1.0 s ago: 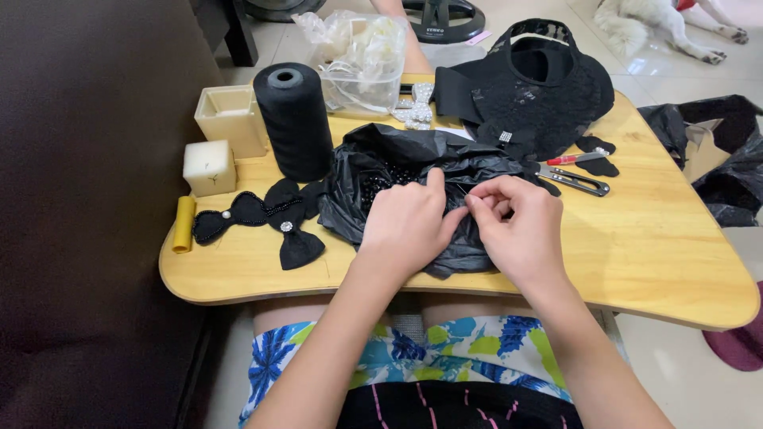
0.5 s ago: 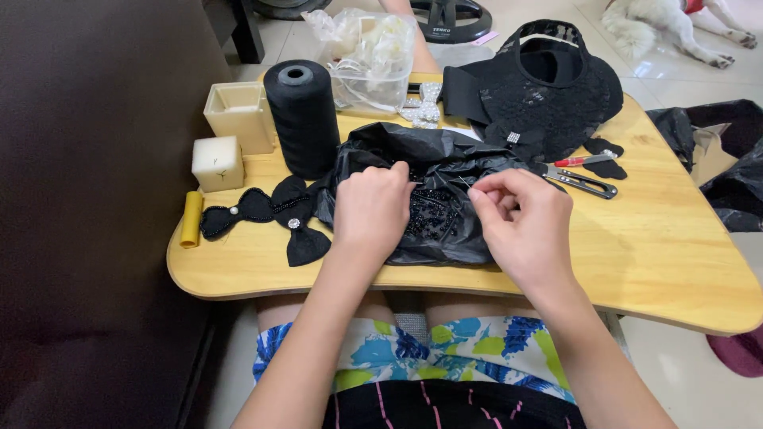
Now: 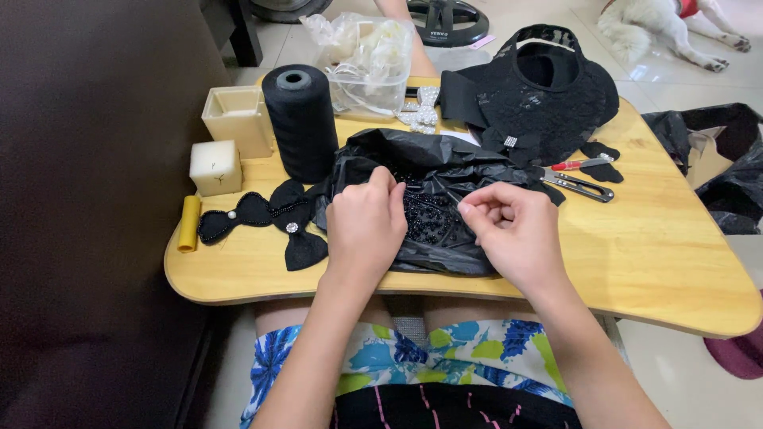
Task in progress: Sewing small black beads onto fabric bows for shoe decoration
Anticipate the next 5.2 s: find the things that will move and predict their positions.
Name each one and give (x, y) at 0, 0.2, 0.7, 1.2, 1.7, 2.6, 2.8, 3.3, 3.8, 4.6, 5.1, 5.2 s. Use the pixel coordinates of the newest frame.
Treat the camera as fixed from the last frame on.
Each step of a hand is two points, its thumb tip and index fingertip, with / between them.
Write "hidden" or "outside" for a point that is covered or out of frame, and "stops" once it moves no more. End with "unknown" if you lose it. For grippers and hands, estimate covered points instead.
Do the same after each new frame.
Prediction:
thin sewing needle with thread: (453, 199) (448, 205) (437, 219) (428, 210) (428, 212) (424, 212) (429, 207) (428, 208) (420, 208) stops
left hand: (400, 187)/(389, 195) (396, 186)/(388, 195) (389, 198)/(389, 191) stops
right hand: (467, 212)/(464, 204) (463, 215)/(458, 208) (456, 228)/(445, 225) (446, 227)/(431, 214) (447, 219)/(437, 218) (445, 220)/(431, 218) (447, 217)/(437, 215) (446, 215)/(436, 212) (438, 217)/(425, 211) stops

